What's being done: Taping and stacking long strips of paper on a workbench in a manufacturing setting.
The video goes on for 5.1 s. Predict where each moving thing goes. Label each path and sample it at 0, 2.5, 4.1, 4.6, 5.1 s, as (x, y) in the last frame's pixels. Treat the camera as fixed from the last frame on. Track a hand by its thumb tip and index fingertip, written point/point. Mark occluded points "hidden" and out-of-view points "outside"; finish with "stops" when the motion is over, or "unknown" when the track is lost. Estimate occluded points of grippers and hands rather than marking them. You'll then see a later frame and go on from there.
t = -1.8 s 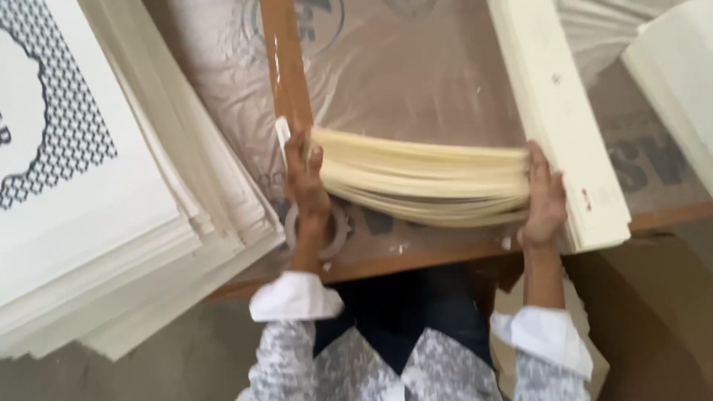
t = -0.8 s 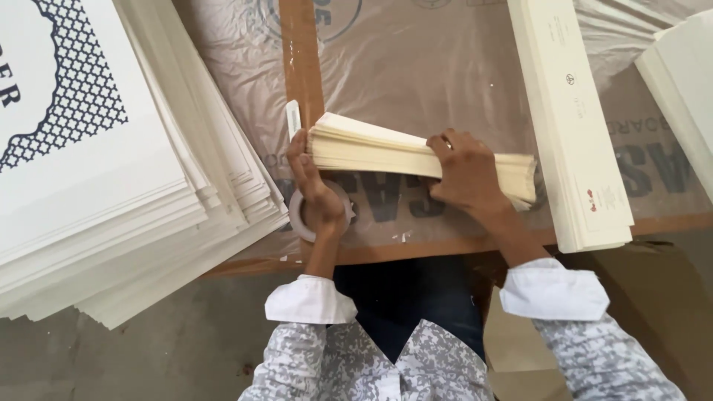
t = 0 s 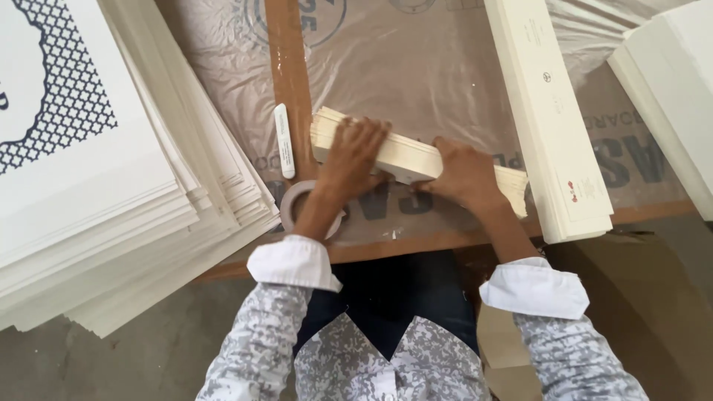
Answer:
stack of short cream paper strips: (414, 159) (367, 158) (365, 150) (360, 142) (371, 152)
left hand: (388, 176)/(394, 125) (331, 185)/(294, 133) (308, 181)/(293, 170) (309, 179)/(297, 178) (312, 181)/(292, 168)

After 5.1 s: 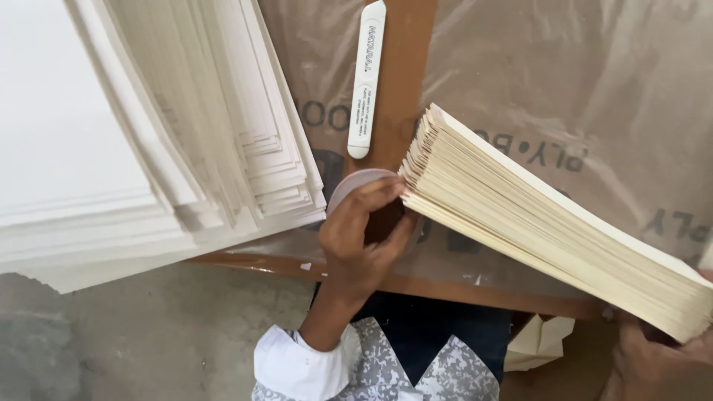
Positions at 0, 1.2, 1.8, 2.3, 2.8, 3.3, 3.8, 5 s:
stack of short cream paper strips: (551, 228) (561, 266) (549, 279) (544, 279) (538, 264) (535, 252) (543, 265) (530, 240)
left hand: (414, 208)/(396, 185) (415, 221)/(403, 195) (433, 227)/(398, 172) (456, 214)/(430, 145) (427, 242)/(485, 180) (453, 237)/(499, 182) (464, 221)/(434, 115) (416, 213)/(450, 145)

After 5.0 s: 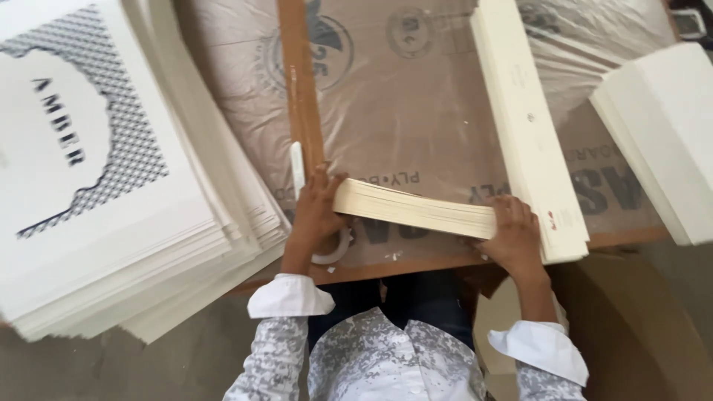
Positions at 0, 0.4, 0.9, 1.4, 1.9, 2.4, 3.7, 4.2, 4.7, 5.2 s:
stack of short cream paper strips: (417, 211) (411, 206) (450, 207) (456, 192) (454, 201) (413, 224) (407, 228) (403, 214) (409, 208) (418, 207)
left hand: (349, 221)/(346, 175) (354, 213)/(340, 171) (457, 264)/(472, 161) (463, 256)/(468, 114) (464, 248)/(490, 175) (372, 194)/(388, 148) (367, 231)/(375, 225) (340, 177)/(336, 181) (364, 189)/(343, 153) (362, 212)/(357, 157)
right hand: (461, 239)/(489, 200) (458, 235)/(474, 205) (439, 221)/(446, 201) (407, 231)/(420, 201) (426, 260)/(429, 214) (448, 288)/(453, 238) (424, 257)/(434, 231) (428, 250)/(441, 212) (440, 247)/(465, 217) (436, 236)/(468, 212)

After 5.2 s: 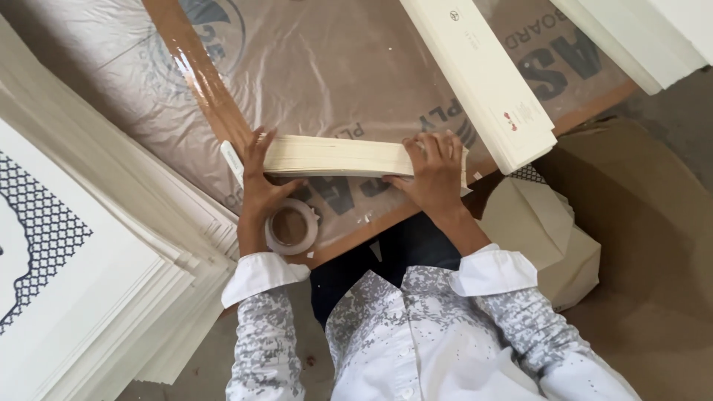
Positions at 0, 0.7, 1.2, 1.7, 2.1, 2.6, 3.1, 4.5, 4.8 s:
left hand: (306, 184)/(274, 130) (296, 181)/(256, 125) (291, 169)/(272, 136) (242, 154)/(253, 125) (255, 145)/(257, 120) (308, 192)/(311, 111) (302, 179)/(303, 143) (250, 172)/(250, 145) (240, 173)/(243, 149)
right hand: (386, 179)/(408, 143) (490, 167)/(479, 135) (494, 168)/(481, 133) (496, 161)/(470, 129) (487, 157)/(468, 125) (422, 200)/(430, 115) (417, 187)/(425, 145) (487, 138)/(460, 113) (483, 138)/(453, 113)

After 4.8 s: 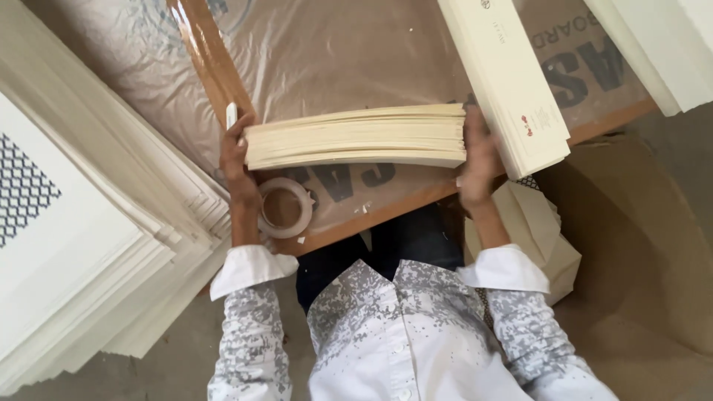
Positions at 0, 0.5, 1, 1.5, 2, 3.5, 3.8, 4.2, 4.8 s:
stack of short cream paper strips: (356, 137) (348, 138) (337, 141) (330, 133) (327, 134) (329, 136) (331, 137) (330, 134) (326, 134)
flat white plastic folding tool: (232, 118) (227, 117) (211, 129) stops
left hand: (243, 144)/(248, 119) (234, 137)/(243, 126) (210, 142)/(230, 120) (207, 155)/(228, 127) (203, 164)/(221, 131) (210, 162)/(223, 132) (210, 164)/(223, 134) (205, 164)/(220, 131) (214, 160)/(220, 131)
right hand: (500, 136)/(471, 108) (483, 124)/(463, 95) (486, 113)/(461, 83) (470, 108)/(450, 79) (464, 99)/(437, 76) (471, 120)/(447, 95) (475, 115)/(449, 86) (464, 125)/(448, 101) (457, 102)/(425, 80)

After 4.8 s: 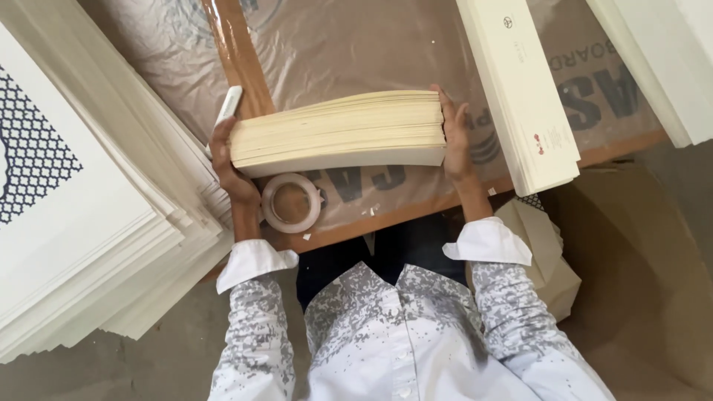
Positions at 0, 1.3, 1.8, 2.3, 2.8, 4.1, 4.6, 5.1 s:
left hand: (225, 150)/(233, 123) (226, 156)/(239, 133) (224, 156)/(237, 131) (224, 156)/(236, 131) (226, 156)/(238, 130) (261, 143)/(245, 127) (259, 141)/(245, 126) (259, 140)/(249, 135)
right hand: (470, 109)/(438, 86) (485, 133)/(471, 111) (464, 138)/(452, 115) (464, 136)/(455, 108) (474, 131)/(454, 109) (391, 158)/(381, 62) (396, 145)/(382, 76) (398, 148)/(385, 109)

